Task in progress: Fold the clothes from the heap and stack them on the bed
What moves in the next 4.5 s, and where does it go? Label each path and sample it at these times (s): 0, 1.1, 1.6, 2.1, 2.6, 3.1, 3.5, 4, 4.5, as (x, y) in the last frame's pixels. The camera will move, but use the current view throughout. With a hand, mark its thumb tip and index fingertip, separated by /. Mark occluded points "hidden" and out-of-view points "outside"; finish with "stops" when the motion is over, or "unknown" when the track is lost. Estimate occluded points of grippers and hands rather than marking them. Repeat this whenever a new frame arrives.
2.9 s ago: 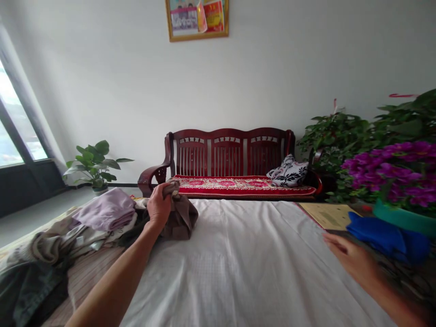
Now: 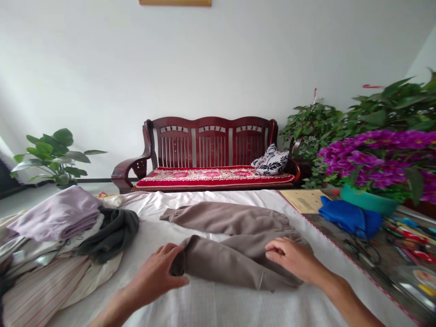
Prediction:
brown trousers: (235, 241) (224, 219) (224, 222) (220, 242) (219, 248) (219, 246) (220, 246) (218, 241) (218, 242)
right hand: (270, 252)/(267, 250) (273, 205)/(273, 204) unknown

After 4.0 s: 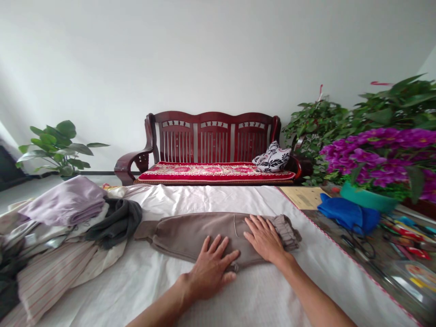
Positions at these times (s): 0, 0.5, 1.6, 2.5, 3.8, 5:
brown trousers: (218, 233) (217, 234) (219, 237) (243, 234) (263, 234) (262, 238)
left hand: (235, 274)/(239, 248) (229, 283)/(236, 261) (158, 215)/(153, 207) (217, 241)/(217, 223) (247, 225)/(247, 212) (248, 226)/(242, 225)
right hand: (246, 233)/(245, 219) (228, 247)/(225, 230) (229, 252)/(224, 235) (230, 249)/(221, 235) (280, 230)/(270, 227) (278, 227)/(293, 217)

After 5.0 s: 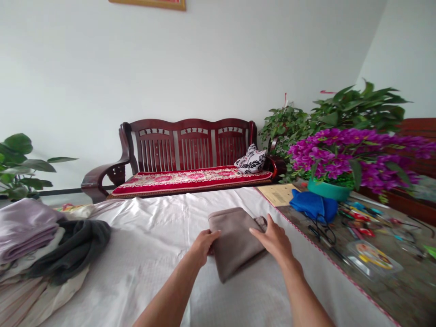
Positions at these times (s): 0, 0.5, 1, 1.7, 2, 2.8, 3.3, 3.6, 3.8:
brown trousers: (236, 241) (239, 230) (213, 194) (213, 200) (210, 203) (205, 204) stops
lilac ribbed garment: (25, 228) (25, 228) (25, 228) (25, 228) (25, 228) outside (44, 196) (163, 250) (167, 253)
left hand: (223, 230)/(219, 230) (224, 233)/(229, 224) (200, 195)/(204, 194) (212, 223)/(218, 211) (198, 228)/(204, 216) (20, 248)/(15, 230) (52, 195)/(54, 184) (175, 264)/(183, 236) (138, 245)/(148, 234)
right hand: (253, 227)/(266, 215) (257, 230)/(255, 217) (236, 191)/(235, 183) (214, 201)/(214, 193) (216, 203)/(216, 195) (213, 246)/(207, 240) (208, 245)/(205, 239) (209, 229)/(197, 236) (222, 224)/(203, 234)

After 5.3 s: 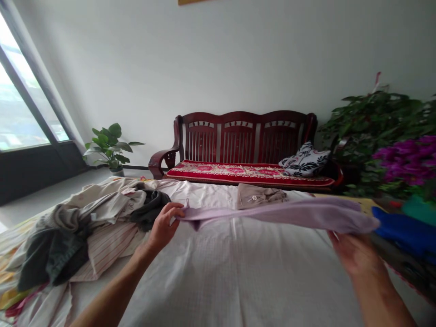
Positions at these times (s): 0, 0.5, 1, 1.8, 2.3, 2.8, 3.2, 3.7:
lilac ribbed garment: (276, 213) (258, 246) (256, 246) (249, 244) (250, 240) (254, 243) (257, 243) (251, 245)
left hand: (177, 218)/(183, 218) (189, 223)/(181, 212) (191, 226)/(186, 228) (187, 225)/(187, 215) (192, 212)/(188, 208) (196, 223)/(192, 226) (203, 219)/(203, 217) (190, 231)/(187, 225)
right hand: (337, 226)/(344, 216) (327, 237)/(328, 232) (328, 236)/(330, 227) (307, 258)/(296, 245) (309, 250)/(299, 243) (315, 264)/(305, 257) (317, 256)/(311, 255) (326, 273)/(313, 262)

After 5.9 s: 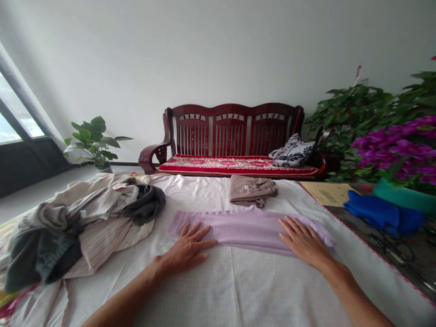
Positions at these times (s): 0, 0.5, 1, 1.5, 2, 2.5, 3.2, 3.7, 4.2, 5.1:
lilac ribbed garment: (247, 231) (245, 230) (249, 228) (266, 230) (272, 230) (267, 229) (286, 229) (282, 233) (279, 232) (232, 224)
left hand: (207, 256)/(216, 242) (180, 225)/(182, 218) (189, 218)/(187, 218) (220, 217)/(218, 209) (225, 220)/(228, 215) (213, 223)/(208, 212) (265, 211)/(256, 205) (258, 218)/(253, 212) (256, 223)/(247, 216) (201, 217)/(196, 210)
right hand: (282, 235)/(279, 222) (265, 239)/(260, 228) (228, 249)/(223, 233) (237, 238)/(229, 226) (239, 237)/(233, 223) (240, 238)/(234, 234) (258, 236)/(254, 240) (294, 223)/(289, 226) (293, 222)/(296, 217) (258, 223)/(257, 214)

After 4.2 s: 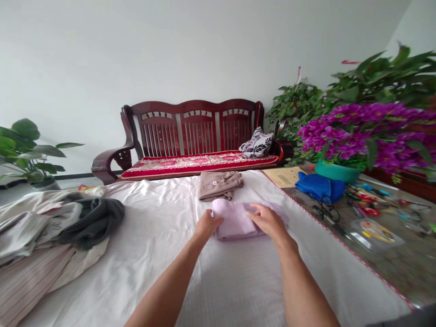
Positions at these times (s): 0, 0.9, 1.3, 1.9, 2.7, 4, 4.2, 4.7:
lilac ribbed garment: (244, 221) (199, 223) stops
left hand: (223, 216)/(216, 211) (165, 223)/(161, 215) (177, 242)/(180, 244) (179, 242)/(180, 244) (180, 240)/(181, 240) (169, 229)/(168, 216) (168, 227)/(162, 217) (176, 220)/(175, 221)
right hand: (254, 208)/(257, 203) (224, 217)/(222, 208) (212, 229)/(211, 232) (213, 230)/(213, 234) (205, 231)/(206, 236) (194, 225)/(195, 208) (197, 226)/(192, 212) (204, 229)/(199, 223)

